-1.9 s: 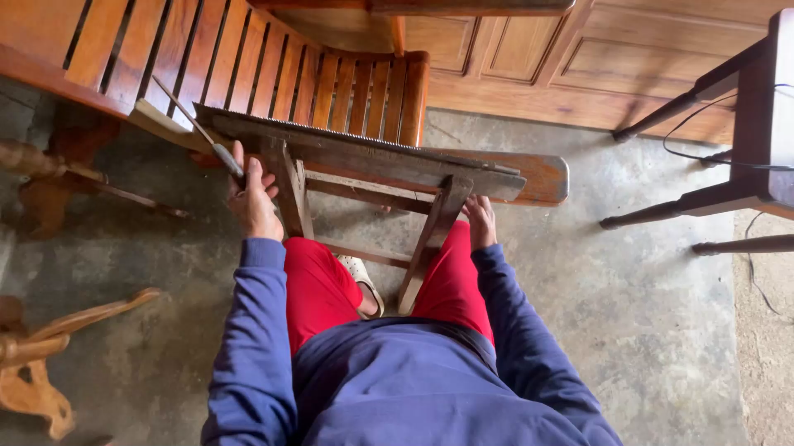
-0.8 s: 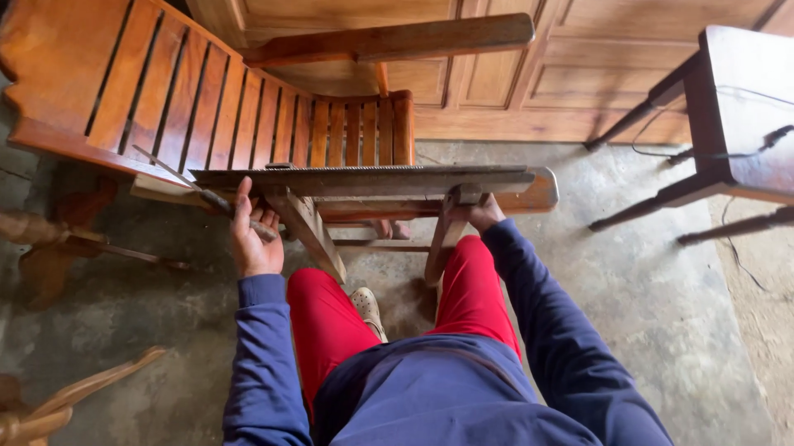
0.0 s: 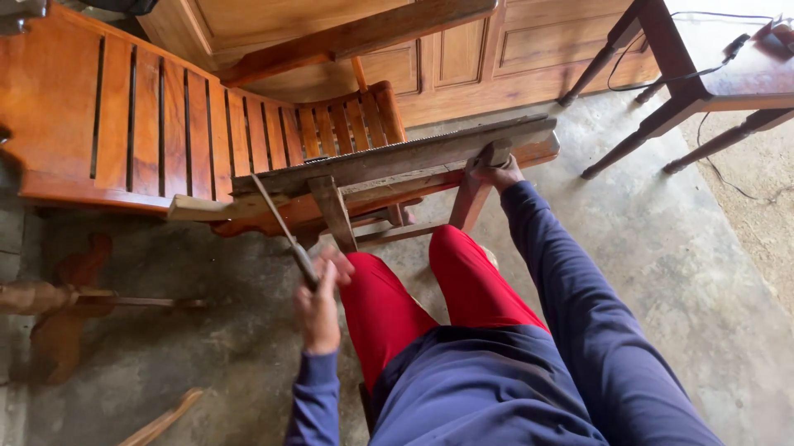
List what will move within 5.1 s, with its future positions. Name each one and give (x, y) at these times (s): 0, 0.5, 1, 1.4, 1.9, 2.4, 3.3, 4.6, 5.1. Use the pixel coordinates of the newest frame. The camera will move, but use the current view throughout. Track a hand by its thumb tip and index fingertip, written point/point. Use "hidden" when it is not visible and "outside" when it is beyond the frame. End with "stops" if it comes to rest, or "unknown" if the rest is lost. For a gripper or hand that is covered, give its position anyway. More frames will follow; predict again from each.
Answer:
metal file with gray handle: (290, 238) (350, 295) (351, 283) (378, 279) (377, 285) (369, 281) (348, 216) (344, 203) (345, 206)
wooden saw vise stand with clamped handsaw: (399, 167) (414, 164) (409, 157) (413, 145) (443, 154) (449, 160) (440, 154) (433, 156) (433, 157)
left hand: (328, 265)/(331, 248) (371, 323)/(377, 317) (377, 305)/(385, 303) (395, 293)/(398, 297) (391, 307)/(393, 312) (380, 306)/(383, 304) (358, 253)/(342, 233) (350, 242)/(339, 226) (350, 246)/(338, 229)
right hand: (474, 172)/(479, 156) (480, 173)/(482, 162) (479, 160)/(482, 150) (480, 159)/(489, 141) (508, 173)/(515, 156) (525, 177)/(529, 161) (418, 167)/(422, 165) (406, 162)/(409, 157) (408, 163)/(409, 159)

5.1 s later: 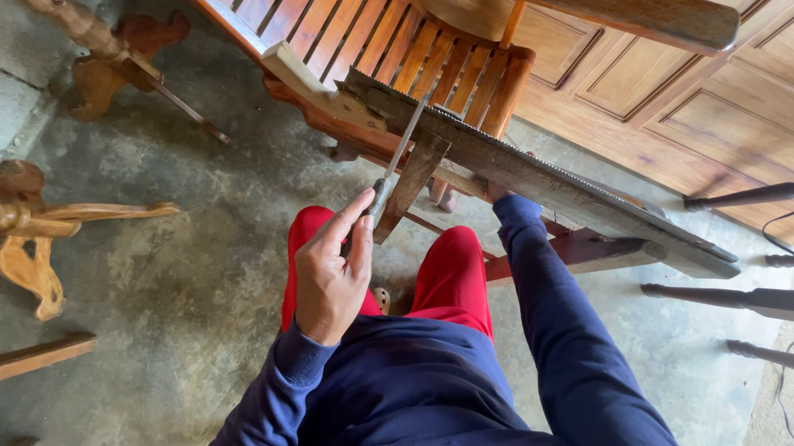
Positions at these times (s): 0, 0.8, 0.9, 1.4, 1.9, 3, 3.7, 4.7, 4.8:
metal file with gray handle: (391, 171) (404, 156) (415, 134) (416, 137) (433, 130) (448, 124) (441, 145) (462, 108) (471, 94)
left hand: (366, 220)/(365, 192) (389, 213)/(388, 178) (399, 192)/(397, 155) (396, 193)/(397, 154) (411, 188)/(412, 151) (422, 174)/(425, 144) (414, 195)/(420, 164) (444, 152)/(443, 122) (450, 131)/(451, 106)
right hand: (487, 164)/(490, 160) (484, 168)/(487, 165) (485, 166)/(487, 165) (491, 167)/(496, 168) (498, 174)/(502, 176) (490, 181)/(501, 165) (490, 185)/(500, 167) (486, 181)/(503, 161) (488, 182)/(501, 160)

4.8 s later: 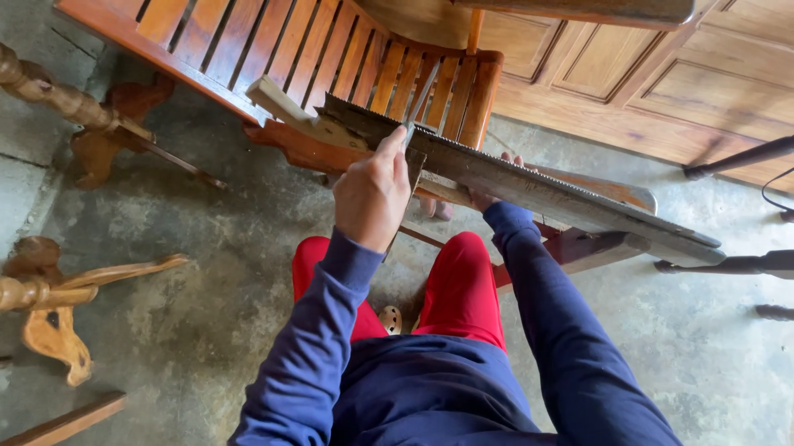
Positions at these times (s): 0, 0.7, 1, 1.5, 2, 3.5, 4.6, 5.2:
metal file with gray handle: (414, 115) (395, 167) (405, 130) (398, 154) (393, 172) (405, 129) (407, 138) (395, 165)
left hand: (400, 153)/(398, 129) (383, 215)/(379, 189) (395, 179)/(389, 150) (384, 204)/(381, 176) (383, 215)/(380, 187) (394, 178)/(389, 147) (396, 181)/(393, 152) (383, 214)/(379, 185)

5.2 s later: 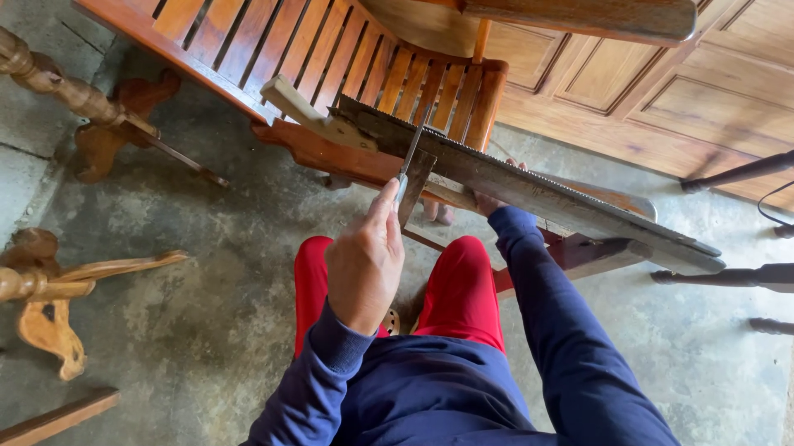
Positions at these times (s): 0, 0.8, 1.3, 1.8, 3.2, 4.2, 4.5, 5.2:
metal file with gray handle: (408, 161) (407, 161) (421, 121) (412, 154) (411, 164) (412, 127) (412, 145) (406, 174)
left hand: (395, 210)/(392, 180) (397, 210)/(394, 178) (414, 152)/(410, 132) (401, 198)/(398, 172) (403, 215)/(398, 181) (429, 197)/(398, 139) (407, 197)/(398, 160) (403, 231)/(394, 189)

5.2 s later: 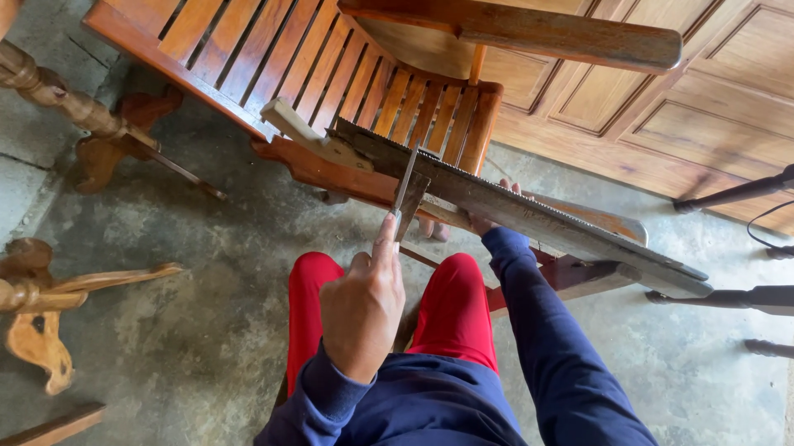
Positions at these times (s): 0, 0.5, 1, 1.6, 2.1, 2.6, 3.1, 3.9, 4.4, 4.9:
metal file with gray handle: (401, 198) (422, 147) (418, 162) (414, 174) (402, 206) (414, 197) (425, 150) (408, 202) (422, 160) (413, 189)
left hand: (397, 253)/(388, 212) (418, 185)/(411, 157) (410, 204)/(404, 175) (409, 223)/(402, 189) (394, 262)/(389, 221) (405, 249)/(399, 211) (415, 191)/(412, 163) (398, 256)/(393, 219) (413, 204)/(408, 173) (405, 237)/(400, 202)

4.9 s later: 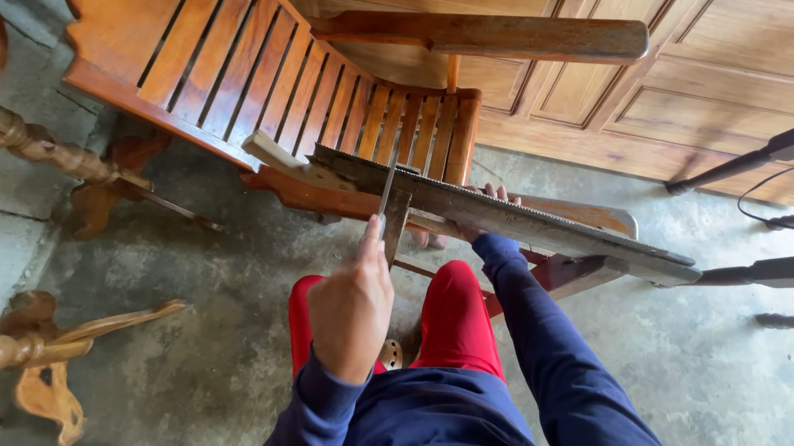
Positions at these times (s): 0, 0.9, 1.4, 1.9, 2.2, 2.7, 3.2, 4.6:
metal file with gray handle: (385, 201) (384, 201) (386, 160) (382, 189) (379, 189) (386, 193) (381, 217) (385, 209)
left hand: (381, 250)/(373, 214) (382, 249)/(374, 215) (383, 207)/(373, 175) (377, 239)/(371, 208) (375, 240)/(368, 207) (381, 244)/(374, 215) (377, 276)/(370, 238) (376, 261)/(371, 227)

